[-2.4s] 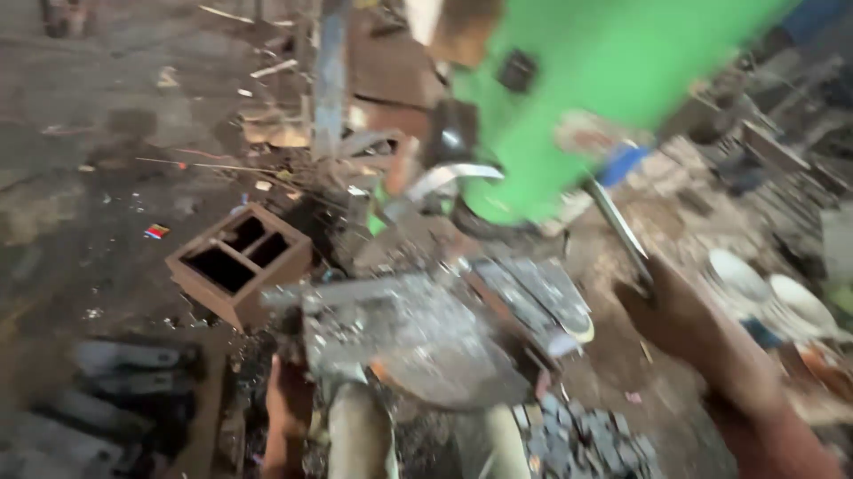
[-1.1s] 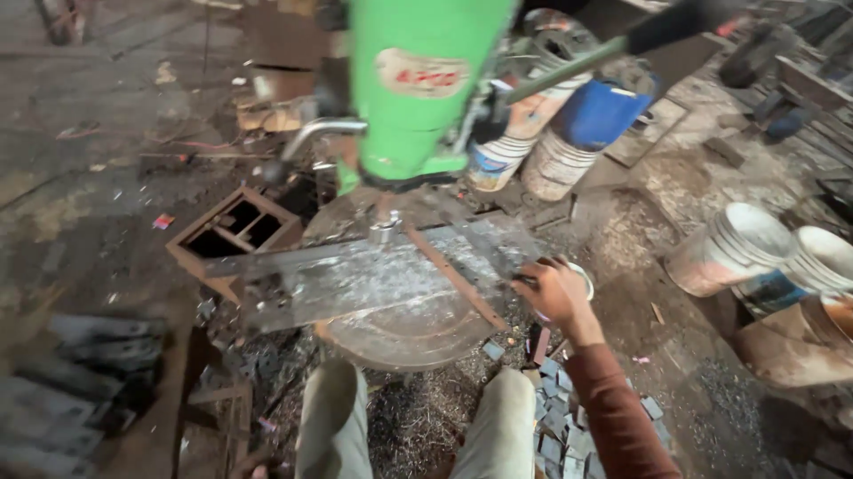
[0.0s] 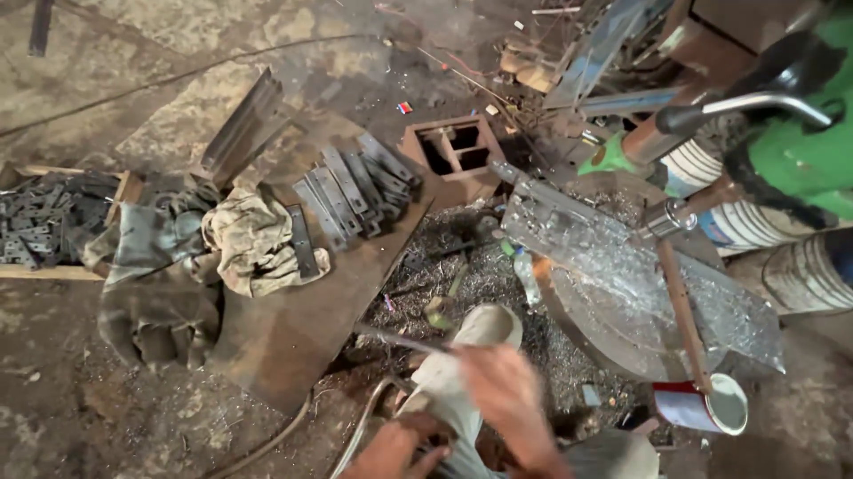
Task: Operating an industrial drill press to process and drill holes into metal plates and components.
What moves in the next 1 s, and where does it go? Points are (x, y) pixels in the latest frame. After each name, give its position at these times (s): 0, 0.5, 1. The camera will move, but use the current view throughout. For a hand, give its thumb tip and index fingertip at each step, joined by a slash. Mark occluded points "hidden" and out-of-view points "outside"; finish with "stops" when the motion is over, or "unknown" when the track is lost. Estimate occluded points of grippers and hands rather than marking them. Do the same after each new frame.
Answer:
flat dark steel strip: (411, 342) (286, 333) hidden
left hand: (440, 449)/(443, 434) outside/(453, 478) (841, 416)/outside
right hand: (473, 370)/(469, 360) (383, 383)/(384, 368) outside

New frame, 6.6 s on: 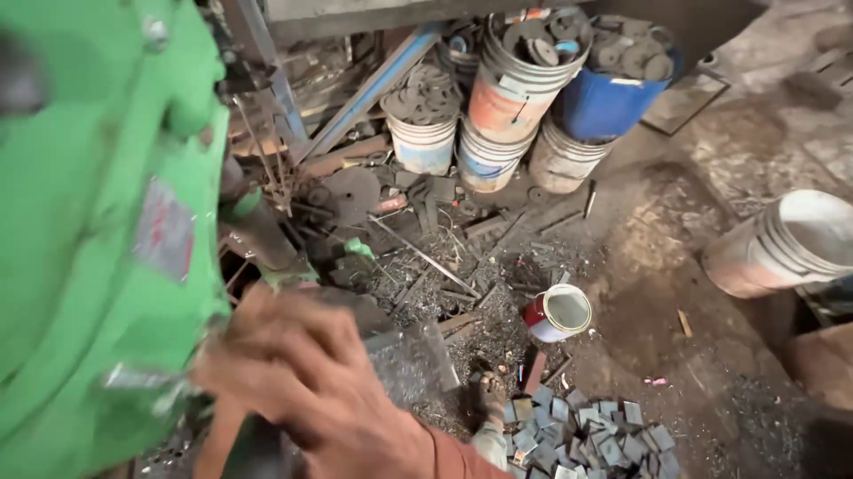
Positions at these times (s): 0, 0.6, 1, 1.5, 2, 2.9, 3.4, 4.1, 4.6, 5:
long steel jig plate with rusty diagonal bar: (407, 362) (407, 362) (407, 362) outside (297, 397) (358, 375) (260, 419) (334, 385) (291, 407) (251, 448)
round drill press table: hidden outside outside outside (284, 435) (335, 424) (259, 445) (322, 416) (285, 432) (251, 464)
right hand: (250, 476)/(246, 394) outside outside (449, 430)/(453, 394) (471, 360)/(462, 363) (500, 313)/(496, 328) (442, 410)/(437, 422) (484, 318)/(477, 329) (468, 361)/(459, 377) (439, 430)/(427, 446)

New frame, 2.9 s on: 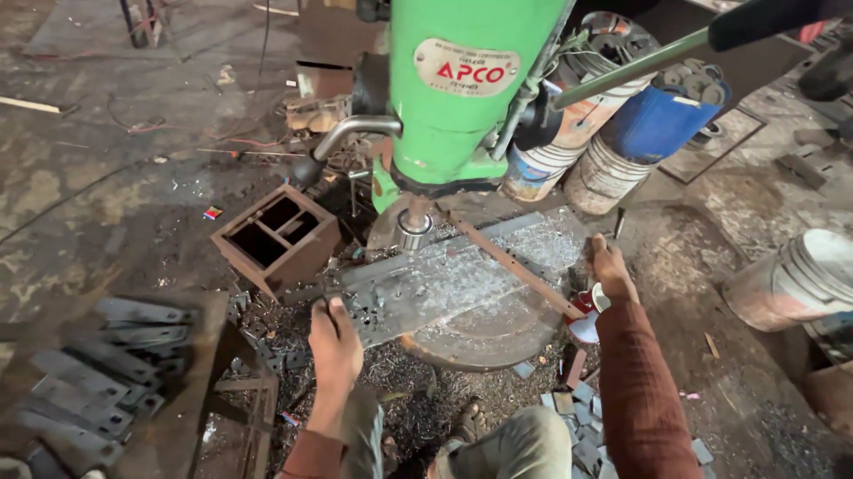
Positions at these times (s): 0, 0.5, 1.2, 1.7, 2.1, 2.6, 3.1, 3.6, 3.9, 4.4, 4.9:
long steel jig plate with rusty diagonal bar: (460, 277) (392, 277) (444, 277) (419, 274) (395, 287) (406, 275) (422, 284) (426, 285) (425, 283) (422, 284) (313, 186)
round drill press table: (469, 286) (401, 288) (454, 283) (428, 280) (390, 300) (407, 284) (429, 291) (438, 290) (437, 285) (441, 289) (415, 292)
feed lever with black grip: (686, 47) (686, 47) (686, 47) (686, 47) (686, 47) (686, 47) (686, 47) (686, 47) (686, 47) (686, 47) (669, 52)
left hand: (335, 302)/(338, 305) (239, 259)/(250, 259) (325, 310)/(319, 303) (291, 274)/(287, 273) (263, 267)/(259, 277) (277, 274)/(265, 282) (300, 295)/(283, 285) (300, 298)/(286, 296) (299, 297)/(284, 298) (300, 292)/(279, 288) (260, 100)/(261, 89)
right hand: (597, 236)/(587, 253) (561, 291)/(549, 308) (584, 238)/(571, 251) (575, 264)/(563, 280) (558, 307)/(543, 323) (566, 280)/(554, 299) (575, 270)/(564, 290) (576, 272)/(562, 286) (577, 274)/(565, 290) (574, 254)/(574, 261) (768, 21)/(770, 23)

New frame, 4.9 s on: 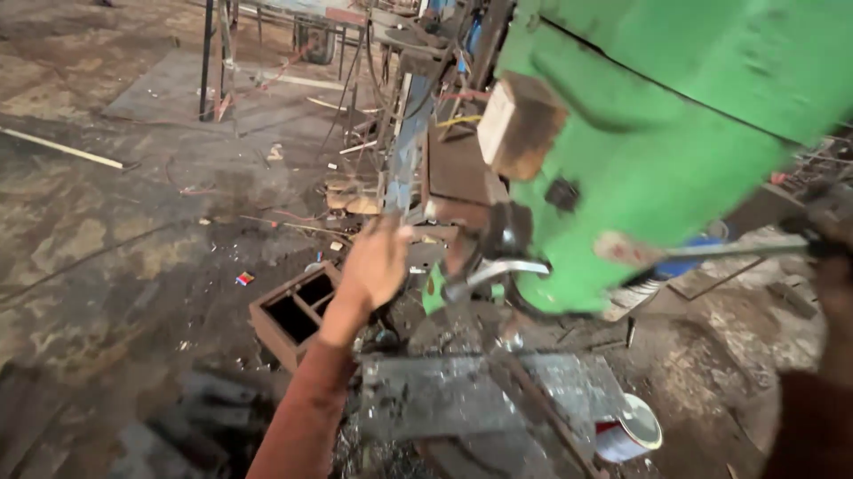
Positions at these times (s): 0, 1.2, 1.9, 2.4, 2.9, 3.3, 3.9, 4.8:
short steel drill bit: hidden hidden hidden hidden (390, 96) (381, 97) (367, 139) hidden
left hand: (407, 237)/(400, 222) (447, 92)/(445, 121) (427, 162)/(431, 168) (434, 145)/(448, 143) (377, 90)/(385, 92) (365, 91)/(373, 89) (370, 132)/(376, 136) (442, 138)/(454, 139)
right hand: (834, 229)/(832, 229) (470, 341)/(479, 324) (438, 176)/(453, 167) (438, 173)/(440, 171) (432, 170)/(449, 157) (431, 170)/(450, 160) (434, 178)/(454, 168) (427, 154)/(434, 135)

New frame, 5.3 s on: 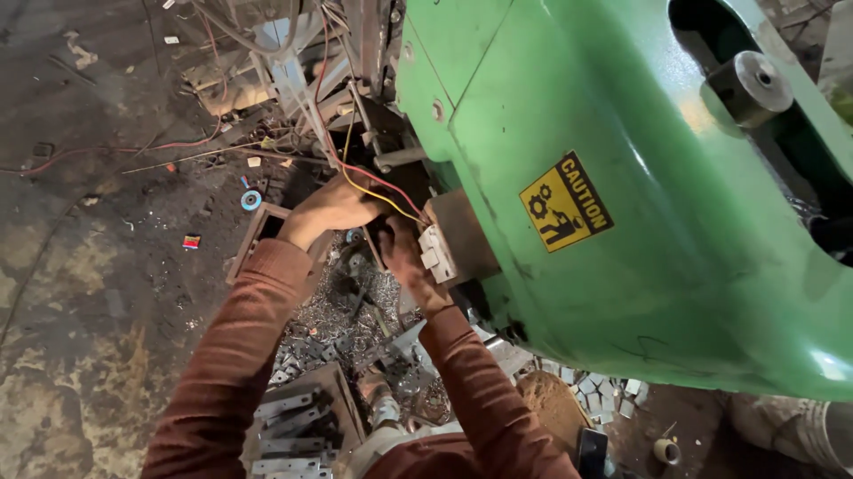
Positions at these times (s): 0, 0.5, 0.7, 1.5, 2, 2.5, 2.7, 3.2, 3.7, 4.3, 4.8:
left hand: (384, 203)/(388, 191) (382, 199)/(386, 182) (382, 195)/(387, 184) (420, 233)/(396, 188) (420, 251)/(419, 234) (403, 232)/(381, 198) (409, 238)/(397, 218) (415, 234)/(392, 207) (424, 237)/(408, 212) (430, 258)/(429, 223) (349, 219)/(356, 205)
right hand: (383, 227)/(386, 216) (397, 232)/(401, 223) (394, 230)/(399, 221) (384, 189)/(383, 176) (384, 204)/(384, 192) (392, 210)/(398, 190) (403, 210)/(409, 190) (462, 282)/(467, 259) (468, 265)/(471, 242) (471, 271)/(469, 247) (440, 279)/(455, 238)

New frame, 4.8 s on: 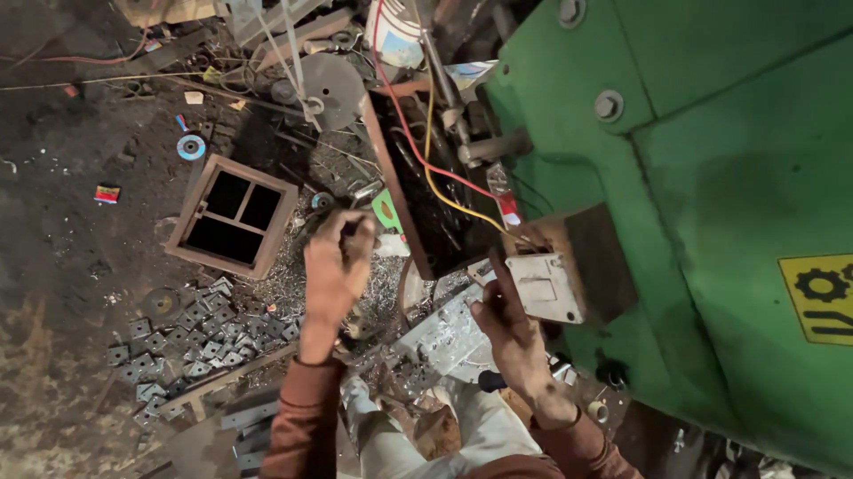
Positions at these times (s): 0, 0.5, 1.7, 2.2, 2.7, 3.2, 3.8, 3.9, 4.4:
thin drill bit: hidden hidden (387, 178) (323, 233) hidden hidden hidden hidden hidden
thick twist drill bit: hidden hidden hidden hidden hidden hidden (389, 293) (379, 332) (329, 475)
left hand: (363, 232)/(372, 212) (447, 207)/(444, 205) (357, 162)/(356, 148) (358, 208)/(346, 201) (416, 247)/(409, 207) (402, 225)/(381, 207) (367, 297)/(346, 274) (344, 340)/(303, 302) outside/(271, 438)
right hand: (475, 310)/(493, 259) (475, 317)/(492, 264) (478, 313)/(489, 260) (464, 319)/(470, 273) (456, 320)/(458, 296) (459, 327)/(457, 305) (462, 333)/(461, 289) (460, 341)/(459, 287) (457, 369)/(448, 306)

